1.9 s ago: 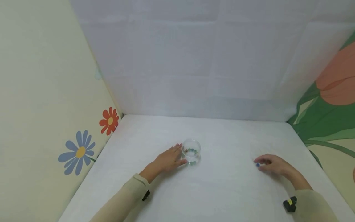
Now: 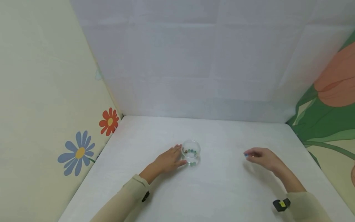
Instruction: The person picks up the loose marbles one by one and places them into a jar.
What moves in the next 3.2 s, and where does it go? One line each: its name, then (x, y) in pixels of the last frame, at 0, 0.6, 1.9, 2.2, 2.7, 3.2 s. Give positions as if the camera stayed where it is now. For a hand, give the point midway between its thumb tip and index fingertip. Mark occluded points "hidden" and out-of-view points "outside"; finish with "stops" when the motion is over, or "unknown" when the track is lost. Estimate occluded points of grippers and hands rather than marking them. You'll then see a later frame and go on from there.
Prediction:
blue glass marble: (246, 155) (240, 153) (219, 149) (214, 149) (206, 147) hidden
right hand: (239, 156) (232, 154) (212, 150) (207, 149) (199, 148) unknown

